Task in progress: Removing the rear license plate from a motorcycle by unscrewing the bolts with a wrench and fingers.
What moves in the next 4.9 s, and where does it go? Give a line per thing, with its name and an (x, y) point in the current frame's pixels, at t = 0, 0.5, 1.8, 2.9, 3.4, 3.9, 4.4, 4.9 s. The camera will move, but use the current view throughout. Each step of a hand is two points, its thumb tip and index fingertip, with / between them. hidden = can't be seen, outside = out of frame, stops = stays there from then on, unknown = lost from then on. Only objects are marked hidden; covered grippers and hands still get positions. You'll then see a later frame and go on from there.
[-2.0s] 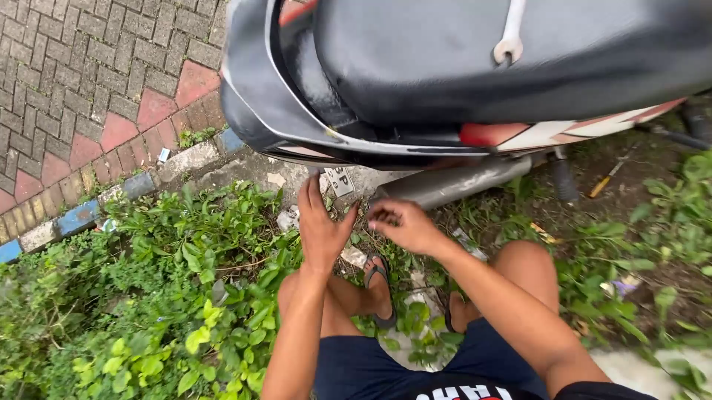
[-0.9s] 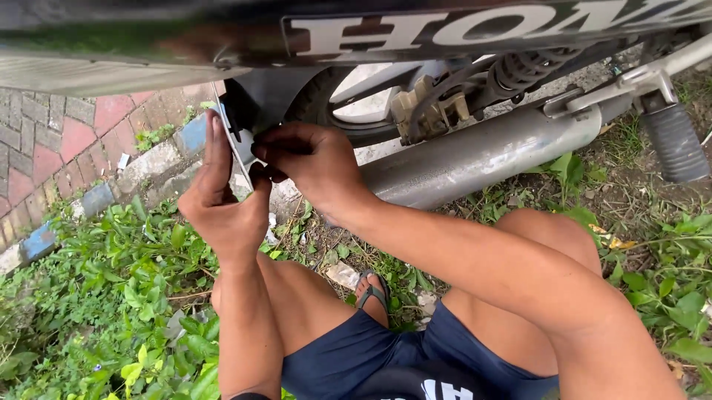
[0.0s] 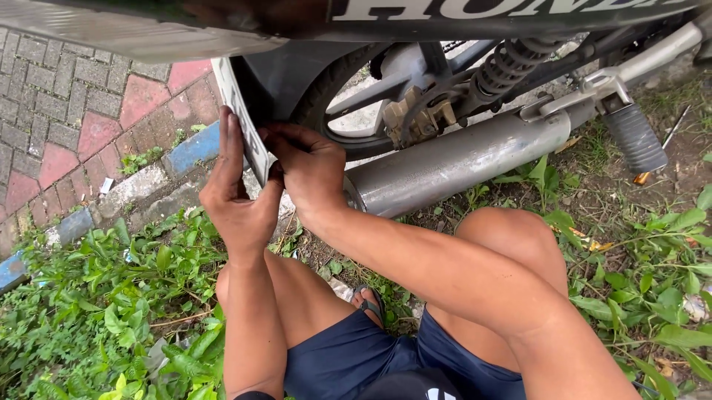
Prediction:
left hand: (276, 166)/(231, 123) (266, 171)/(228, 124) (247, 172)/(213, 129) (257, 168)/(230, 127) (260, 168)/(229, 129) (268, 164)/(227, 129) (265, 167)/(226, 131) (261, 170)/(226, 133)
right hand: (259, 130)/(262, 125) (257, 126)/(258, 119) (253, 131)/(252, 120) (257, 131)/(252, 120) (255, 137)/(249, 124) (265, 141)/(258, 133) (266, 141)/(262, 132) (271, 144)/(267, 131)

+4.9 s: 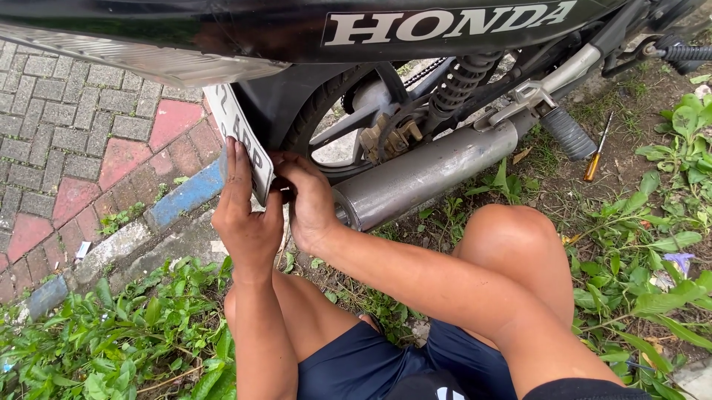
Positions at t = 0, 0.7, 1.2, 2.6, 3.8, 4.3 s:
left hand: (269, 181)/(241, 148) (264, 185)/(241, 145) (264, 188)/(245, 143) (270, 185)/(253, 142) (273, 192)/(256, 151) (274, 191)/(258, 152)
right hand: (275, 161)/(270, 151) (293, 155)/(283, 150) (294, 152)/(285, 147) (259, 151)/(274, 150) (272, 160)/(272, 150) (265, 148)/(284, 147)

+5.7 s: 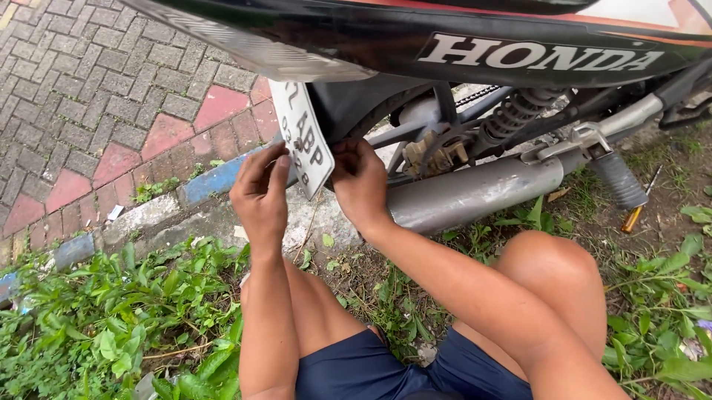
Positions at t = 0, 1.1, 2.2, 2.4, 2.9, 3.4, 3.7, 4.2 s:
left hand: (284, 159)/(279, 146) (295, 156)/(294, 147) stops
right hand: (326, 154)/(334, 148) (326, 158)/(321, 160) (319, 157)/(332, 168) (317, 149)/(321, 155) stops

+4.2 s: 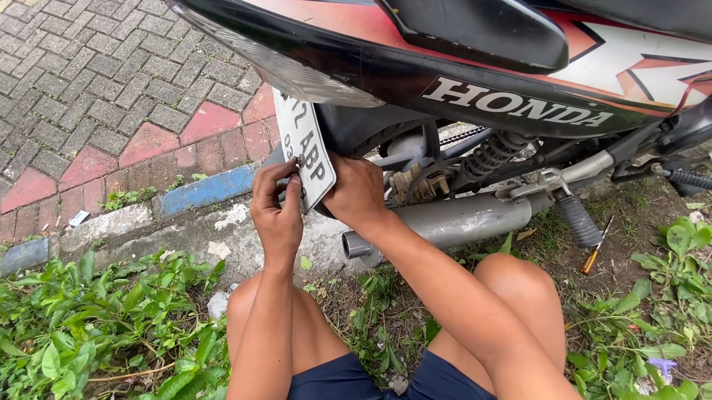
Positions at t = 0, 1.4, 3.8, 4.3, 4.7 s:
left hand: (295, 178)/(296, 164) (298, 185)/(297, 164) (265, 174)/(282, 165) (282, 185)/(290, 165) (284, 185)/(292, 166)
right hand: (320, 176)/(320, 171) (317, 176)/(320, 173) outside/(397, 21) (303, 176)/(282, 160) (299, 157)/(292, 159)

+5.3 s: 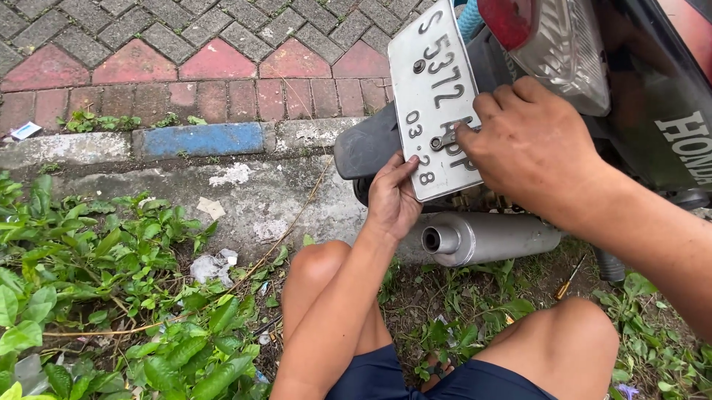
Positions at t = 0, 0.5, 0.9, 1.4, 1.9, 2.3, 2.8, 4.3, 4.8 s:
silver combination wrench: (463, 136) (454, 164) (450, 160) (466, 132) (477, 129) (476, 127) (483, 155) (499, 129) (496, 121)
left hand: (415, 163)/(415, 147) (416, 159)/(418, 147) (418, 162)/(417, 146) (405, 153)/(412, 147) (399, 160)/(413, 152) (402, 161)/(418, 153) (399, 164)/(418, 151) (387, 159)/(413, 141) (384, 158)/(412, 142)
right hand: (488, 131)/(480, 137) (461, 189)/(458, 162) (460, 195)/(461, 154) (476, 121)/(486, 113) (491, 116)/(498, 113) (491, 118)/(516, 112) (500, 155)/(531, 164) (531, 112)/(527, 113) (513, 107)/(515, 108)

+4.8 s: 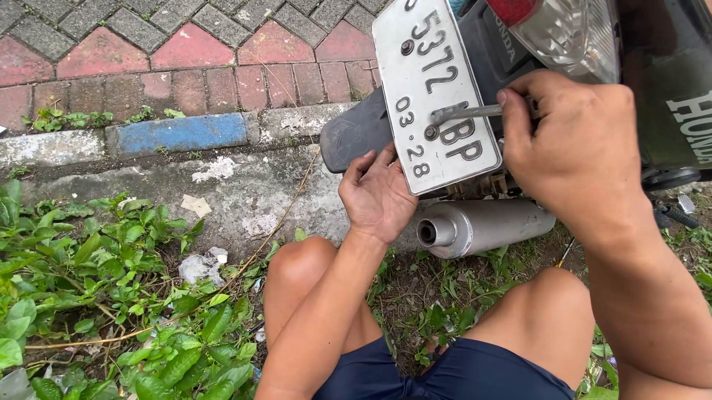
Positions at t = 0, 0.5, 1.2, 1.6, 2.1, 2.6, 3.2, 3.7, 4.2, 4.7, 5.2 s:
silver combination wrench: (489, 111) (483, 119) (461, 172) (422, 189) (484, 155) (491, 121) (483, 122) (416, 185) (466, 176) (420, 185) (416, 169)
right hand: (508, 96)/(510, 97) (501, 100)/(502, 99) (474, 191)/(475, 205) (410, 212)/(404, 237) (513, 159)/(509, 162) (508, 110)/(521, 122) (496, 111)/(516, 111) (405, 208)/(406, 247) (484, 187)/(478, 194) (411, 207)/(404, 225) (407, 189)/(410, 180)

